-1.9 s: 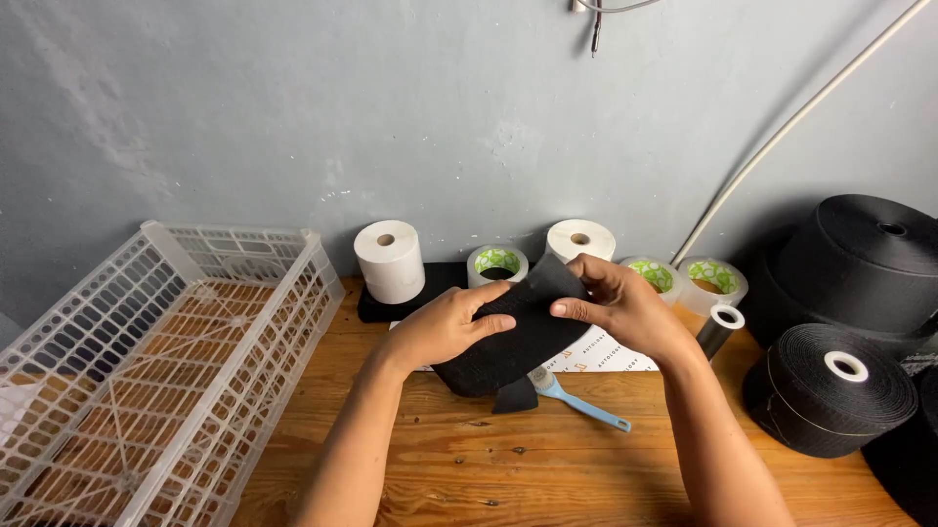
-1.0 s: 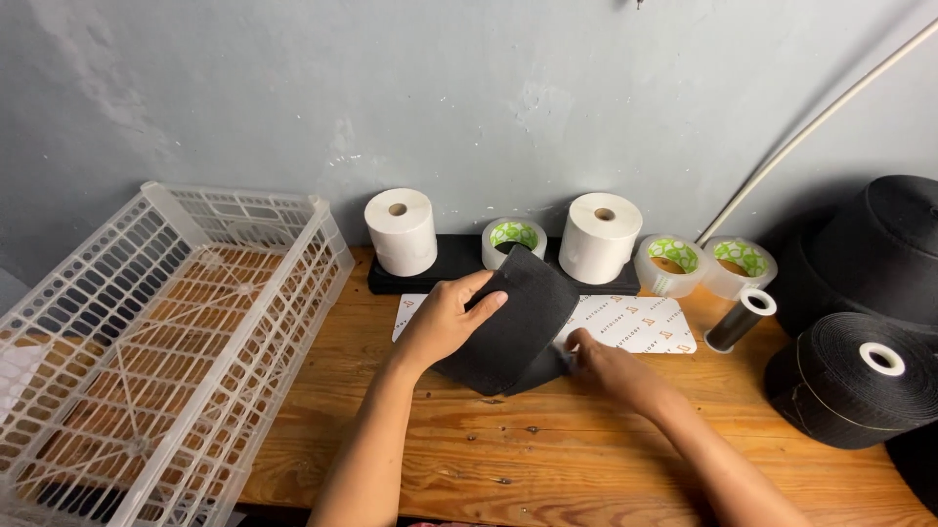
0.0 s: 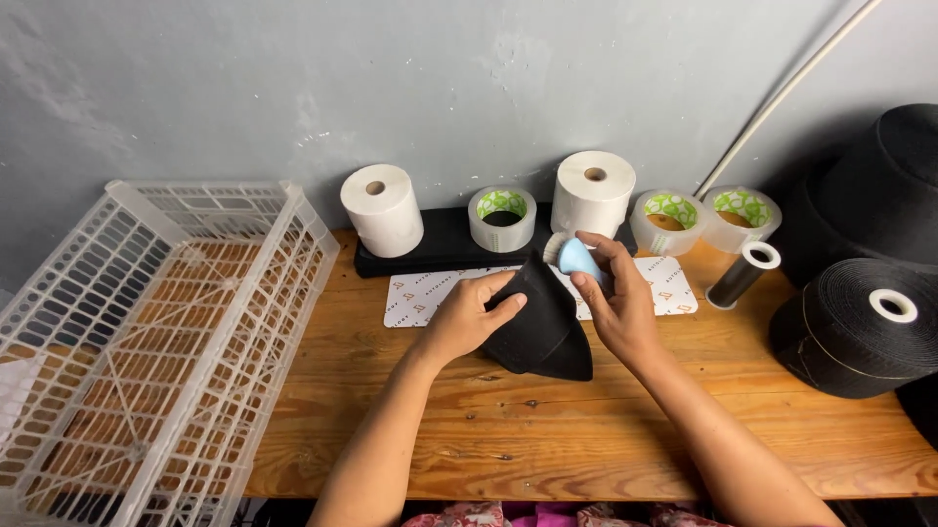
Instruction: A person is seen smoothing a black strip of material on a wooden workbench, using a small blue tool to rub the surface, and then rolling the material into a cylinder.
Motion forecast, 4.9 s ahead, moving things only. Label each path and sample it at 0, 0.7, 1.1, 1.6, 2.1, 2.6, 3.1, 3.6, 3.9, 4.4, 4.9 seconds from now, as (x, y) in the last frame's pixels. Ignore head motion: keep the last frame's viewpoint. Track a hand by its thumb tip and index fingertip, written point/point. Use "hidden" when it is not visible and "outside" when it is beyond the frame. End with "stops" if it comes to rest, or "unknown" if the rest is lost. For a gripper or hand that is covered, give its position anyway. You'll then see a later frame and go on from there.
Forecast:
small light-blue brush: (582, 263) (561, 274) (538, 298) (547, 288) (565, 267) (552, 278) (548, 279) (555, 273) (567, 276) (562, 282) (553, 278)
left hand: (519, 297)/(529, 271) (528, 302)/(542, 281) (520, 303)/(531, 282) (522, 302)/(535, 288) (531, 309)/(542, 289) (523, 298)/(535, 278) (527, 298)/(538, 278) (522, 294)/(524, 265) (526, 296)/(532, 270) stops
right hand: (579, 272)/(586, 235) (546, 287)/(565, 255) (533, 309)/(541, 284) (537, 304)/(549, 272) (555, 278)/(569, 248) (538, 289)/(553, 260) (538, 292)/(550, 264) (542, 286)/(558, 258) (556, 286)/(568, 256) (553, 290)/(559, 256) (537, 293)/(550, 261)

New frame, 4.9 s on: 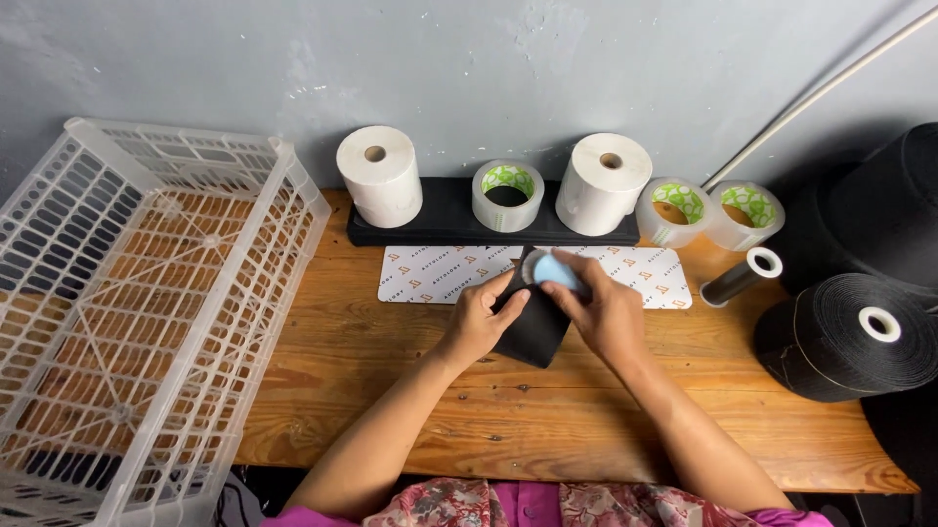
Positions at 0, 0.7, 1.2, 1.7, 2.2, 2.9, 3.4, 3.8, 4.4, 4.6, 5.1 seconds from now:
black fabric strip: (538, 329) (529, 326) (542, 343) (531, 328) (538, 341) (538, 340) (544, 350) (546, 325) (537, 347) (539, 338) (542, 331)
small light-blue brush: (558, 274) (553, 281) (545, 280) (552, 279) (546, 282) (551, 278) (548, 280) (615, 245) (541, 291) (555, 271) (564, 264)
left hand: (528, 292)/(535, 269) (522, 284)/(530, 258) (541, 303)/(540, 309) (520, 287)/(529, 265) (527, 305)/(532, 303) (535, 295)/(544, 276) (538, 303)/(541, 304) (526, 291)/(534, 259) (538, 301)/(535, 304) (526, 298)/(530, 268) (532, 295)/(534, 265)
right hand: (543, 290)/(558, 257) (544, 293)/(552, 263) (535, 294)/(545, 264) (543, 293)/(551, 263) (536, 297)/(545, 269) (545, 295)/(554, 266) (540, 296)/(553, 269) (603, 257)/(622, 224) (528, 307)/(538, 271) (546, 289)/(558, 256) (555, 279)/(569, 248)

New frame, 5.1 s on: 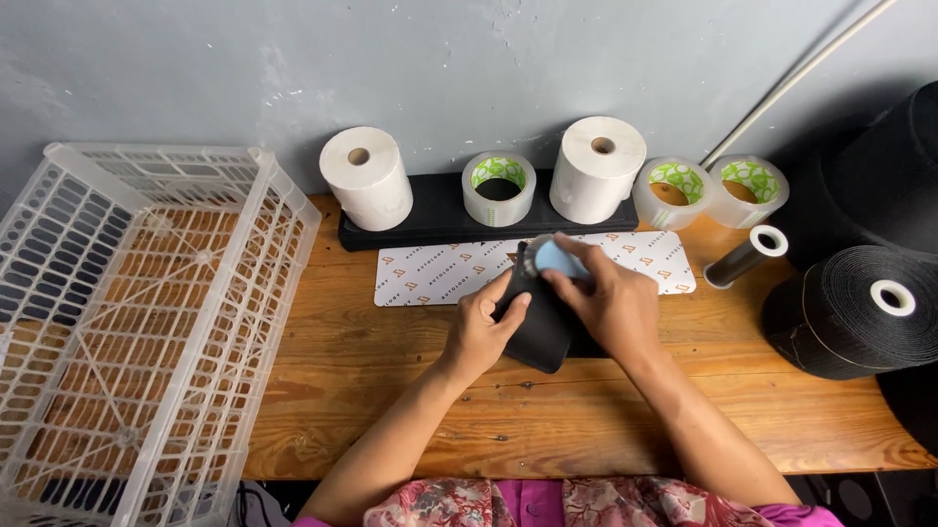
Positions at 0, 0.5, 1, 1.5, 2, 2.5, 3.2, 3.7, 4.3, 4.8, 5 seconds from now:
black fabric strip: (542, 331) (538, 342) (534, 345) (545, 317) (546, 324) (543, 349) (540, 340) (545, 353) (544, 351) (545, 350) (553, 362)
small light-blue brush: (560, 261) (541, 288) (534, 294) (603, 238) (587, 261) (541, 284) (577, 269) (544, 286) (545, 290) (551, 290) (537, 295)
left hand: (529, 295)/(530, 263) (530, 297)/(533, 261) (525, 300)/(526, 260) (525, 294)/(526, 255) (517, 296)/(518, 257) (538, 298)/(544, 280) (509, 281)/(513, 253) (528, 293)/(540, 270) (531, 295)/(538, 268) (518, 286)/(525, 258) (541, 314)/(547, 290)
right hand: (552, 277)/(564, 244) (536, 303)/(542, 272) (526, 311)/(531, 279) (591, 248)/(610, 218) (573, 275)/(589, 234) (531, 297)/(541, 268) (569, 279)/(576, 249) (538, 298)/(549, 273) (536, 302)/(547, 278) (544, 300)/(552, 275) (530, 308)/(539, 282)

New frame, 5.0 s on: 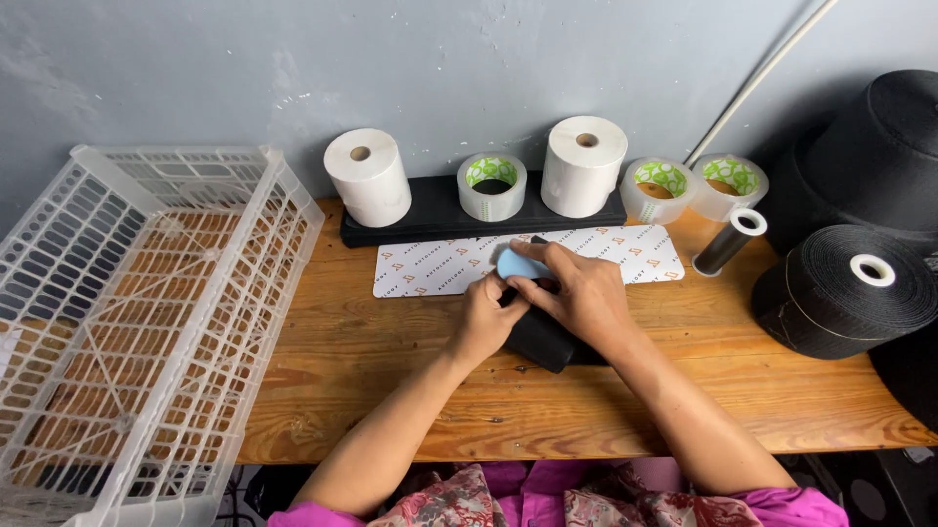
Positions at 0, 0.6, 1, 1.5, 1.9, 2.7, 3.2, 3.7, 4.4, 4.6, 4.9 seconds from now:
black fabric strip: (542, 340) (536, 316) (539, 337) (547, 338) (541, 342) (538, 330) (475, 275) (442, 276) (422, 319) (414, 345) (438, 351)
small light-blue brush: (523, 266) (565, 250) (538, 259) (571, 241) (558, 262) (557, 267) (568, 249) (617, 262) (671, 323) stops
left hand: (530, 293)/(535, 269) (517, 272)/(521, 249) (528, 277)/(535, 258) (539, 295)/(545, 270) (531, 293)/(540, 276) (514, 270)/(514, 230) (432, 235)/(422, 199) (359, 208)/(354, 185) (402, 221)/(425, 213) (405, 223)/(425, 214) (397, 227)/(415, 219)
right hand: (517, 279)/(525, 253) (548, 256)/(554, 227) (523, 268)/(532, 237) (538, 247)/(548, 219) (524, 265)/(530, 236) (533, 264)/(542, 233) (557, 252)/(559, 224) (621, 253)/(620, 246) (510, 299)/(527, 209) (530, 288)/(493, 233) (487, 313)/(466, 322)

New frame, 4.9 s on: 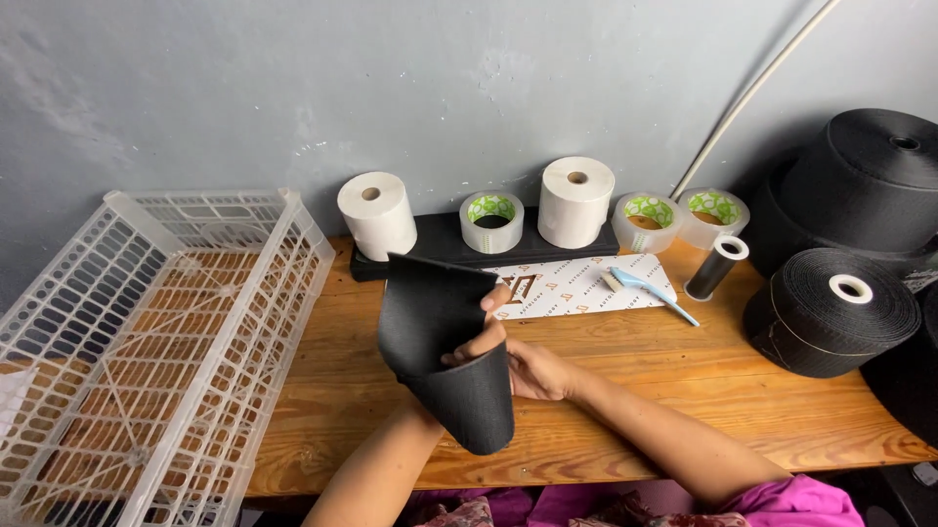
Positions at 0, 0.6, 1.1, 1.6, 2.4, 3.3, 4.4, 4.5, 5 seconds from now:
black fabric strip: (447, 378) (456, 384) (507, 231) (519, 267) (536, 278) (503, 263) (469, 278) (474, 286) (499, 314)
left hand: (408, 258)/(426, 250) (379, 261)/(394, 251) (337, 237)/(324, 222) (353, 288)/(343, 260) (371, 287)/(367, 287) (354, 270)/(342, 250) (292, 243)/(299, 246) (296, 243)/(304, 246) (333, 239)/(346, 244)
right hand: (492, 341)/(472, 351) (568, 280)/(541, 223) (674, 234)/(662, 227) (674, 259)/(686, 262) (691, 262)/(684, 254) (661, 259)/(652, 247) (619, 310)/(605, 296) (621, 317)/(610, 301) (543, 340)/(549, 299)

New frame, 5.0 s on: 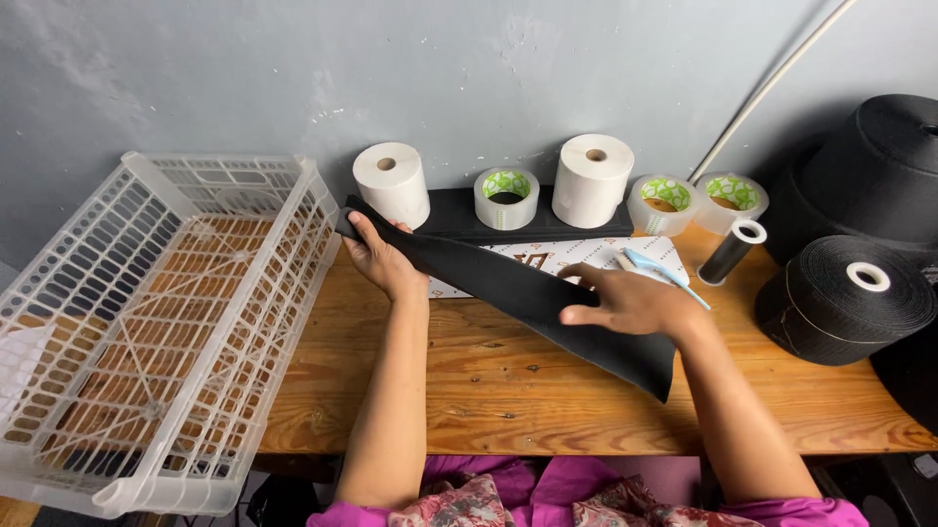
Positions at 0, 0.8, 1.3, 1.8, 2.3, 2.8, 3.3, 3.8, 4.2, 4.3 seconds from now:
black fabric strip: (513, 288) (515, 222) (516, 256) (536, 270) (529, 239) (525, 248) (526, 264) (496, 236) (462, 206) (459, 178)
left hand: (349, 206)/(362, 212) (524, 233)/(514, 207) (479, 219)/(496, 216) (361, 209)/(365, 198) (537, 244)/(530, 214) (528, 243)/(528, 228) (440, 206)/(449, 193) (493, 224)/(500, 212) (499, 226)/(504, 219) (524, 235)/(528, 224)
right hand: (558, 316)/(564, 277) (559, 271)/(563, 254) (559, 286)/(559, 272) (574, 285)/(574, 277) (570, 263)/(571, 255) (551, 276)/(560, 265) (550, 278)/(557, 269) (547, 284)/(556, 268) (548, 288)/(559, 271) (548, 279)/(560, 268)

